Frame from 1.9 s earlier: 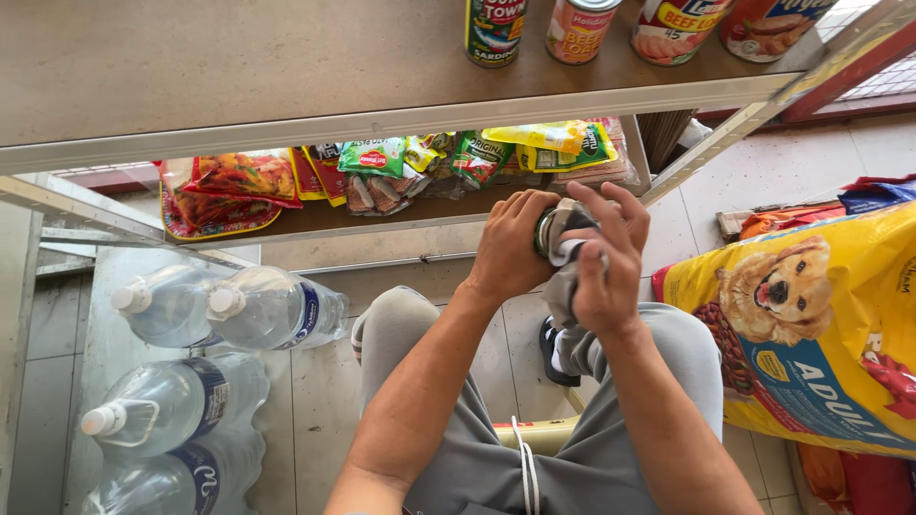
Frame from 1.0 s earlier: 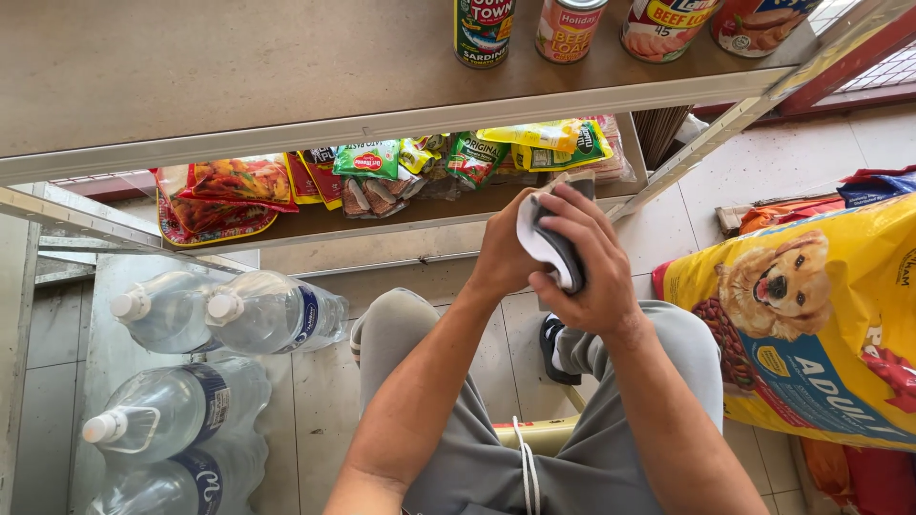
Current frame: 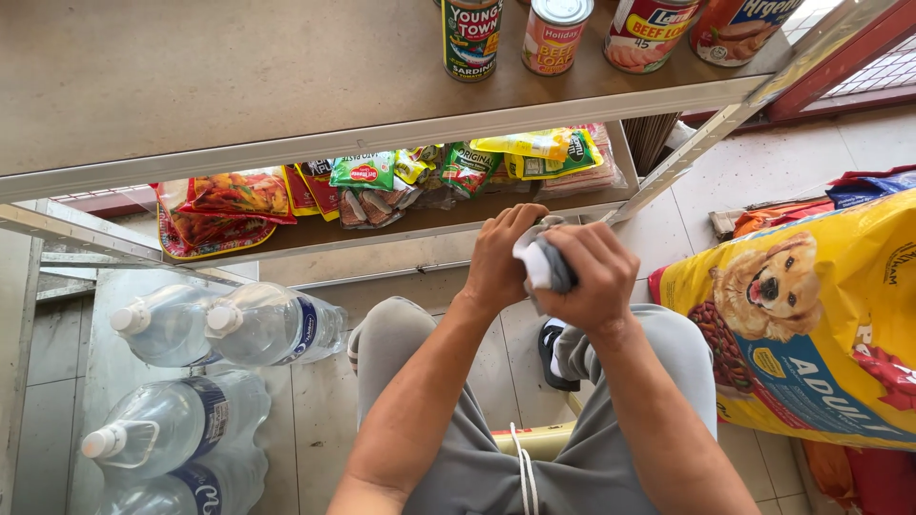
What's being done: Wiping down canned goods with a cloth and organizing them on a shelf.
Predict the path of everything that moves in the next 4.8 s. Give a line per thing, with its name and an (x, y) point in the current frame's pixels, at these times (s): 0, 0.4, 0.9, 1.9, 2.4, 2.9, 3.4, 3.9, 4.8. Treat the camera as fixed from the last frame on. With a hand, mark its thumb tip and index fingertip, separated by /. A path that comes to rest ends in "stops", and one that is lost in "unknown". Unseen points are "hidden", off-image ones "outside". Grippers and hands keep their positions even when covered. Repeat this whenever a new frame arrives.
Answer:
small green can: (526, 224) (524, 225) (521, 222) (536, 226) (544, 217) (532, 234) (533, 262) (534, 238) (521, 235)
gray and white cloth: (544, 260) (548, 251) (571, 264) (580, 252) (581, 269) (569, 239) (569, 244) (584, 237) (547, 238)
left hand: (547, 253)/(549, 215) (542, 248)/(541, 209) (544, 240)/(524, 197) (561, 226)/(537, 211) (565, 246)/(517, 180) (506, 193)/(521, 214) (541, 211)/(552, 228) (515, 202)/(542, 222) (525, 199)/(542, 206)
right hand: (536, 265)/(542, 242) (548, 254)/(548, 232) (554, 256)/(560, 243) (569, 217)/(570, 215) (584, 205)/(570, 211) (573, 215)/(571, 186) (549, 216)/(567, 193) (613, 193)/(596, 187) (501, 280)/(553, 191)

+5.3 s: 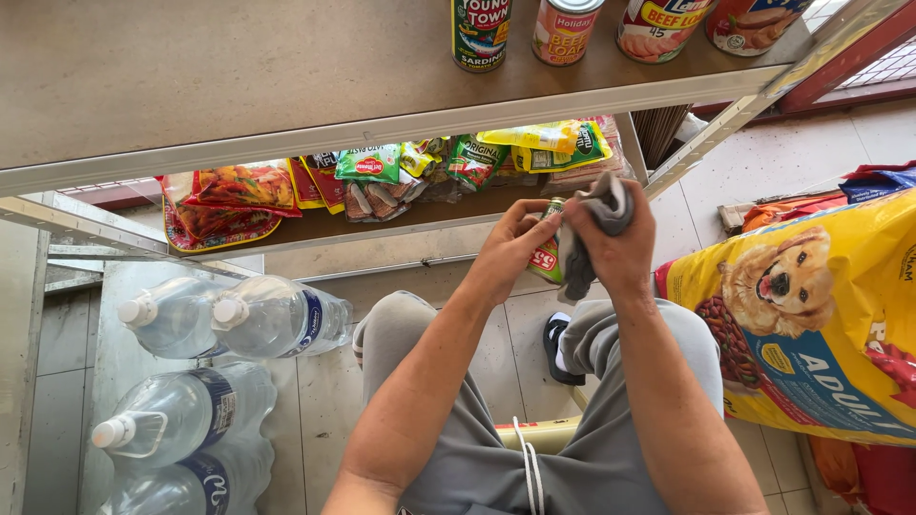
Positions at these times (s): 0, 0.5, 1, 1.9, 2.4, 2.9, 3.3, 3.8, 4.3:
small green can: (545, 243) (552, 245) (539, 228) (539, 238) (544, 231) (557, 245) (566, 251) (543, 233) (546, 248)
gray and white cloth: (594, 226) (590, 231) (632, 222) (564, 224) (624, 204) (601, 189) (608, 199) (604, 197) (580, 185)
left hand: (549, 216)/(549, 204) (548, 197)/(562, 216) (527, 186)/(550, 210) (534, 187)/(555, 223) (530, 185)/(549, 208) (548, 204)/(567, 205) (565, 212)/(583, 223) (526, 189)/(548, 209) (540, 205)/(555, 216)
right hand: (563, 208)/(592, 192) (558, 202)/(588, 192) (650, 193)/(645, 177) (523, 250)/(580, 179) (674, 186)/(641, 172) (565, 197)/(603, 182) (589, 199)/(622, 181) (598, 224)/(633, 173) (548, 208)/(598, 167)

